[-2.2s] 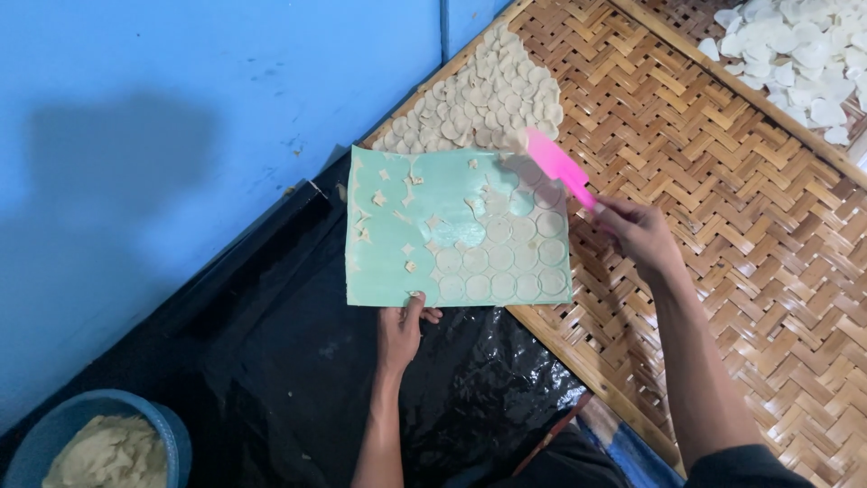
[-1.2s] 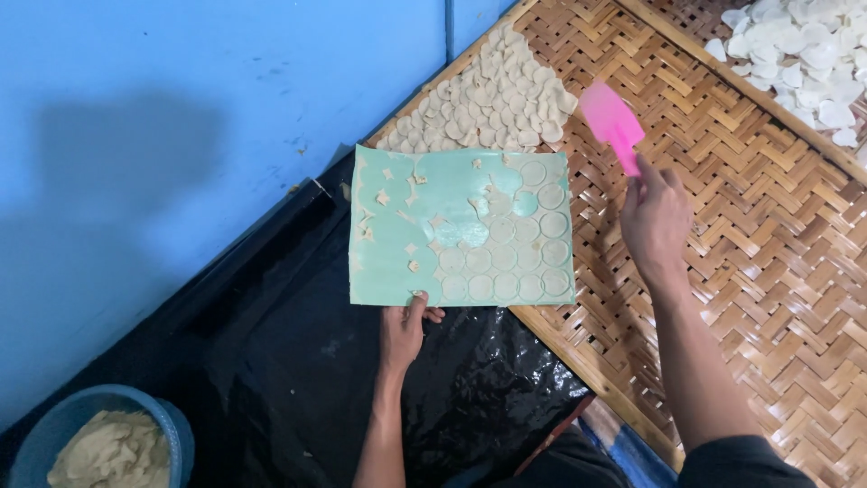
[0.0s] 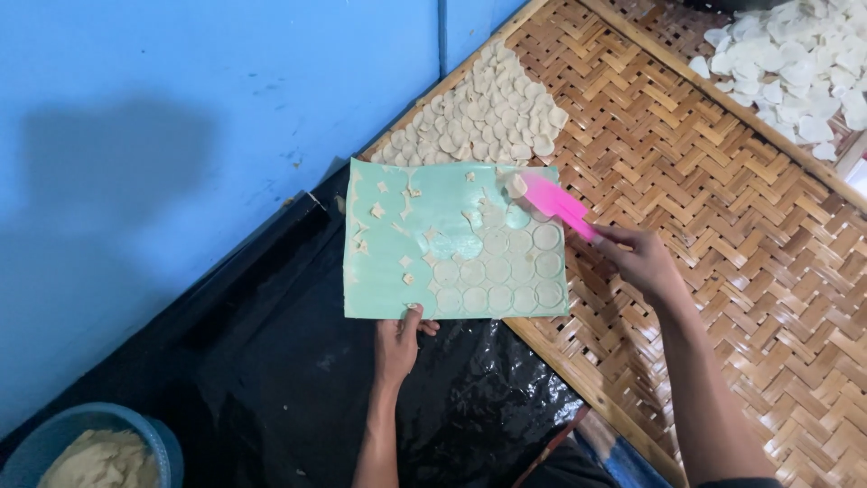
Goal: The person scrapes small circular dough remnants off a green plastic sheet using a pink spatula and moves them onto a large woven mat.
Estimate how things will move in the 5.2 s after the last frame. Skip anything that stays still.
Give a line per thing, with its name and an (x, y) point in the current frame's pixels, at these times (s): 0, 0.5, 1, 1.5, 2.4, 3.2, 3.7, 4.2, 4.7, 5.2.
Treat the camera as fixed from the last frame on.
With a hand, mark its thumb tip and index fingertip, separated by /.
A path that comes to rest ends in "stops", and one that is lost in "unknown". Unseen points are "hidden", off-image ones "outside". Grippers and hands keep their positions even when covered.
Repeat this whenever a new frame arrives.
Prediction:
pink spatula: (561, 207) (600, 123) (601, 117) (574, 197) (543, 231) (555, 182) (483, 252) (475, 260) (473, 264) (476, 257)
small dough disc: (516, 186) (564, 93) (565, 101) (565, 101) (565, 101) (565, 101) hidden hidden hidden hidden
small dough disc: hidden hidden hidden (495, 215) (495, 214) (507, 155) (561, 99) stops
small dough disc: hidden hidden hidden hidden hidden (447, 247) (429, 248) (423, 257) stops
left hand: (417, 306)/(427, 303) (417, 302)/(428, 300) (418, 302)/(430, 302) (418, 303)/(428, 302) (420, 303)/(430, 301) (420, 305)/(430, 304) (421, 300)/(430, 299) (411, 279)/(365, 293) (406, 286)/(372, 284) (415, 287)/(370, 284)
right hand: (598, 243)/(593, 228) (622, 163)/(621, 153) (628, 155)/(624, 135) (602, 235)/(602, 211) (575, 265)/(570, 243) (596, 219)/(586, 208) (528, 277)/(517, 265) (523, 284)/(512, 271) stops

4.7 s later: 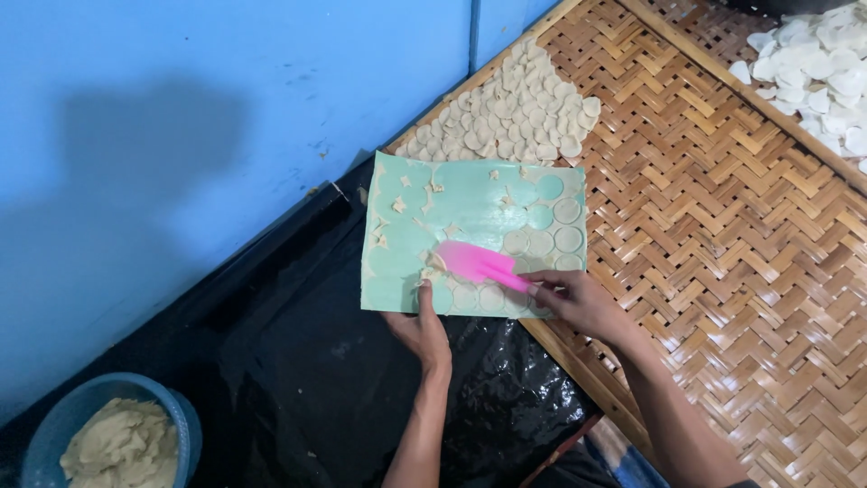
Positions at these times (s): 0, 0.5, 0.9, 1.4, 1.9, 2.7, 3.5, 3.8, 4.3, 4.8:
pink spatula: (490, 267) (493, 260) (496, 257) (505, 245) (621, 125) (639, 92) (470, 288) (470, 290) (508, 256) (506, 226)
small dough disc: (438, 260) (442, 255) (444, 248) (455, 227) (579, 96) (586, 107) stops
left hand: (422, 285)/(388, 281) (430, 286)/(387, 281) (430, 286)/(387, 281) (430, 287)/(387, 283) (424, 287)/(397, 279) (418, 283)/(411, 280) (414, 288)/(408, 281) (410, 289)/(404, 281) (431, 298)/(442, 301) (432, 299)/(442, 299)
right hand: (533, 293)/(522, 278) (537, 290)/(529, 276) (539, 289)/(530, 275) (545, 284)/(534, 264) (638, 166)/(639, 152) (666, 162)/(657, 117) (514, 320)/(503, 299) (515, 323)/(503, 302) (541, 298)/(532, 307) (533, 268)/(530, 252)

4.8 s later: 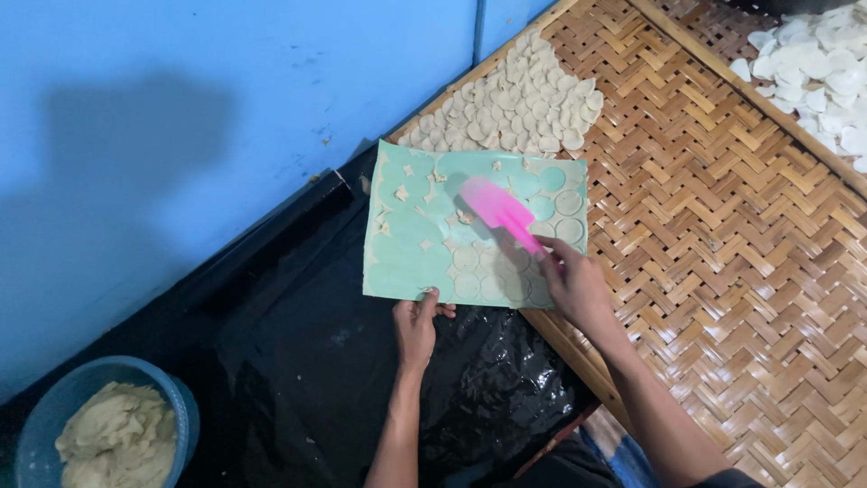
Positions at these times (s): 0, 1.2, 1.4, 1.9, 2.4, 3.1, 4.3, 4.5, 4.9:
pink spatula: (509, 217) (551, 255) (553, 268) (544, 272) (543, 274) (503, 294) (621, 85) (624, 80) (642, 69)
small dough disc: hidden (492, 262) (491, 264) (492, 261) (496, 257) (445, 297) (580, 63) stops
right hand: (535, 259)/(533, 244) (587, 293)/(585, 274) (592, 309)/(590, 290) (587, 306)/(585, 289) (595, 311)/(583, 300) (555, 314)/(542, 303) (643, 116)/(647, 105) (645, 114)/(646, 101) (673, 119)/(661, 88)

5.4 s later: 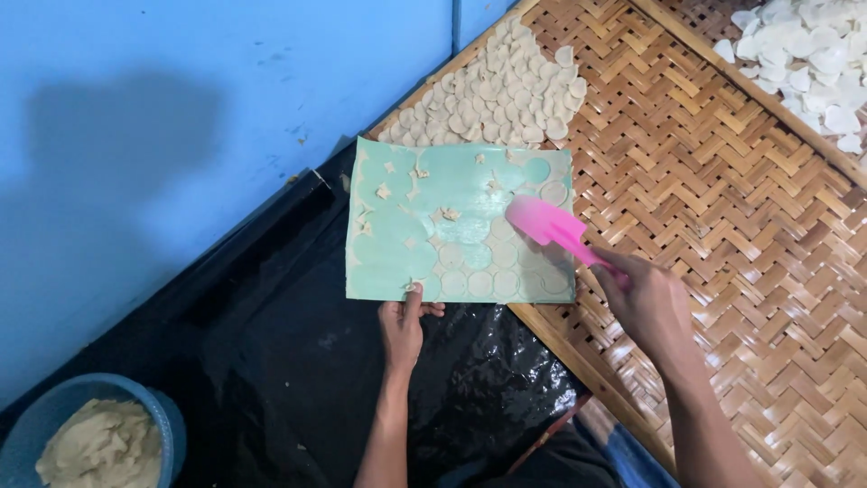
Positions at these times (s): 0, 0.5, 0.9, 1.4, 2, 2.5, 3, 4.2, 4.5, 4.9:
pink spatula: (559, 230) (561, 239) (553, 241) (561, 193) (594, 62) (592, 55) (510, 221) (529, 223) (597, 86) (585, 53)
small dough disc: (503, 228) (504, 228) (504, 225) (513, 164) (546, 44) (550, 48) hidden hidden hidden hidden
small dough disc: hidden hidden (450, 254) (451, 253) (454, 248) (452, 249) (450, 251) (471, 212) (549, 55) (537, 34)
right hand: (595, 270)/(596, 249) (596, 278)/(595, 262) (600, 282)/(594, 263) (603, 236)/(593, 226) (619, 92)/(620, 82) (634, 95)/(617, 70) (568, 245)/(559, 226) (583, 265)/(569, 252) (623, 138)/(620, 120) (612, 89)/(611, 75)

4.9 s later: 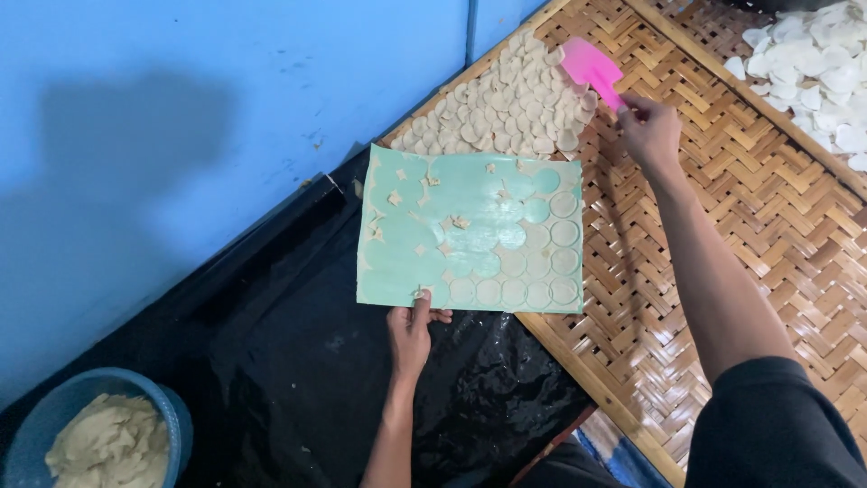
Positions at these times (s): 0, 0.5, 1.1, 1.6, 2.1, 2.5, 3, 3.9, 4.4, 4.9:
green plastic sheet: (471, 232) (472, 233) (470, 234) (471, 235) (471, 237) (471, 237) (473, 236) (470, 235) (472, 241) (415, 223)
pink spatula: (599, 75) (601, 66) (622, 214) (618, 228) (614, 228) (601, 224) (612, 77) (604, 48) (592, 174) (546, 265)
small dough disc: (554, 57) (577, 73) (577, 73) (577, 73) (577, 73) (577, 73) hidden hidden hidden hidden
small dough disc: (562, 205) (563, 206) (563, 208) (564, 211) (565, 209) (555, 198) (569, 49) (553, 58) (553, 58) hidden
right hand: (624, 109)/(623, 96) (640, 112)/(622, 76) (647, 271)/(651, 249) (644, 275)/(643, 258) (655, 274)/(650, 255) (652, 270)/(637, 259) (639, 120)/(633, 106) (645, 99)/(624, 61) (623, 235)/(624, 206) (586, 326)/(587, 298)

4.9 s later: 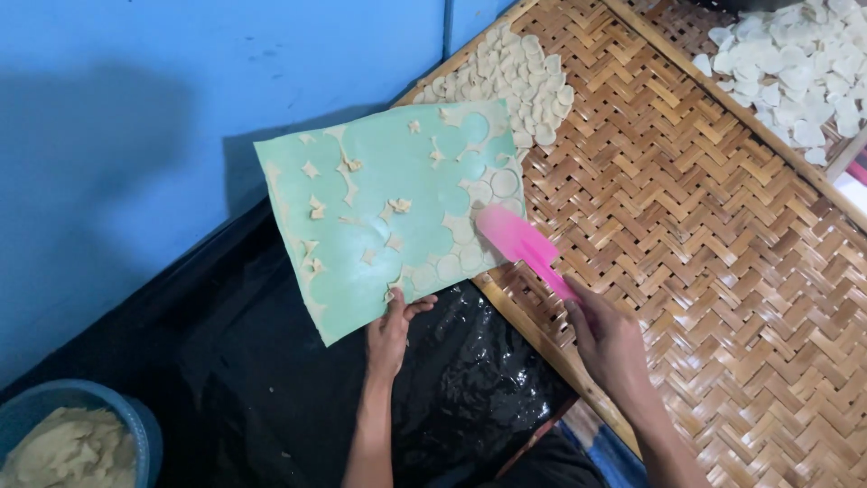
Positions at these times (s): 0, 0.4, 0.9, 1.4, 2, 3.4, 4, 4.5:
pink spatula: (528, 248) (515, 245) (482, 232) (485, 229) (506, 227) (505, 239) (535, 177) (567, 33)
small dough disc: hidden hidden hidden hidden (454, 230) (449, 231) (494, 141) (532, 0)
right hand: (569, 307)/(569, 279) (552, 301)/(551, 276) (525, 280)/(519, 255) (543, 267)/(526, 242) (554, 268)/(546, 244) (559, 274)/(546, 262) (583, 226)/(565, 220) (595, 78)/(586, 74)

